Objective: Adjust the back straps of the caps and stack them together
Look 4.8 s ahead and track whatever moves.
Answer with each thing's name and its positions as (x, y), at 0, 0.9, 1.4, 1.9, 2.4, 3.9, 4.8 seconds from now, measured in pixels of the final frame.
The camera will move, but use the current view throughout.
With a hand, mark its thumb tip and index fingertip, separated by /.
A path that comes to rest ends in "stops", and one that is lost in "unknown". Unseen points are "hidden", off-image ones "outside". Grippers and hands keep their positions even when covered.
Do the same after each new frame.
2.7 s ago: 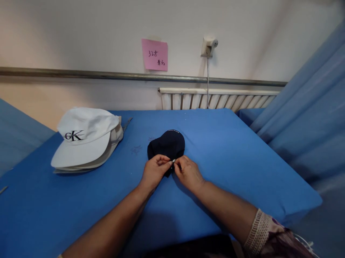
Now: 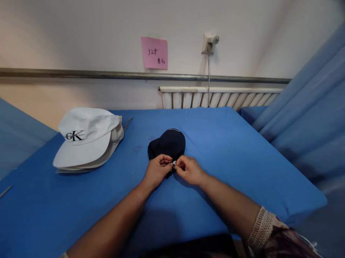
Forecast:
right hand: (176, 167)/(178, 168) (177, 166)/(177, 168) (177, 164)/(177, 167) (175, 164)/(176, 167) (175, 162)/(178, 165) (180, 159)/(179, 160) (182, 160)/(179, 157)

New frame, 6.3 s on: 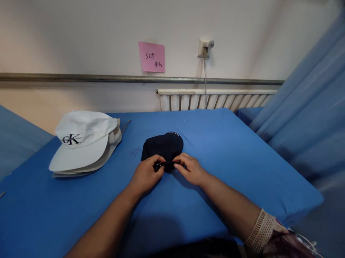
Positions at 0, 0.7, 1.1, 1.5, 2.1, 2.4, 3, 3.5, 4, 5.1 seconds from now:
dark navy baseball cap: (163, 148) (167, 147) (167, 148) (170, 148) (169, 149) (169, 149) stops
left hand: (162, 167)/(165, 164) (163, 171)/(168, 165) (160, 171)/(164, 168) (167, 171)/(168, 170) (161, 172)/(162, 172) (166, 174)/(166, 174) (164, 160)/(162, 163) (166, 162)/(164, 158) (169, 166)/(167, 167) (163, 161)/(162, 162)
right hand: (175, 167)/(173, 164) (183, 163)/(183, 164) (181, 164)/(179, 158) (188, 160)/(183, 149) (183, 164)/(179, 160) (188, 165)/(181, 159) (177, 169)/(176, 165) (172, 166)/(174, 162) (171, 168)/(177, 168) (177, 161)/(175, 161)

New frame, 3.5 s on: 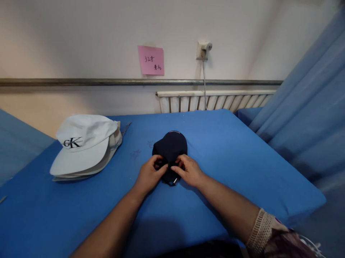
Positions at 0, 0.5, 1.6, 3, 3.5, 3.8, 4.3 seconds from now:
left hand: (166, 164)/(164, 160) (169, 168)/(168, 170) (163, 163)/(162, 164) (167, 168)/(168, 165) (157, 162)/(155, 163) (162, 162)/(162, 161) (163, 164)/(164, 160)
right hand: (172, 168)/(175, 164) (171, 170)/(177, 170) (177, 163)/(175, 163) (177, 164)/(177, 162) (184, 163)/(181, 161) (182, 165)/(179, 165) (186, 158)/(182, 148)

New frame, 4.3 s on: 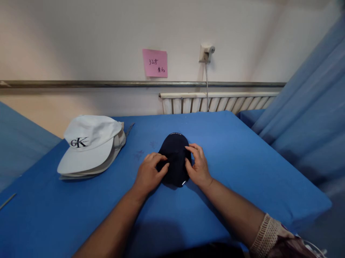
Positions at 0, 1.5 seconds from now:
dark navy baseball cap: (174, 159) (160, 154)
left hand: (167, 164)/(167, 161) (148, 154)/(148, 156)
right hand: (189, 159)/(185, 148) (188, 148)/(188, 145)

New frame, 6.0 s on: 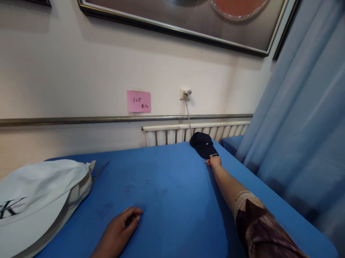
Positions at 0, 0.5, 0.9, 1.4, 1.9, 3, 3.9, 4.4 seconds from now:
white CK baseball cap: (32, 202) (32, 202) (32, 202) (46, 180) (59, 156) (143, 199) (152, 196) (150, 197)
left hand: (141, 215)/(144, 216) (141, 213)/(145, 211) (119, 211)/(123, 198) unknown
right hand: (210, 151)/(209, 152) (196, 170)/(196, 170) (167, 214)/(170, 211) (166, 217)/(169, 213) (167, 214)/(170, 209) (173, 202)/(174, 197) (158, 238)/(164, 233) (179, 192)/(179, 197)

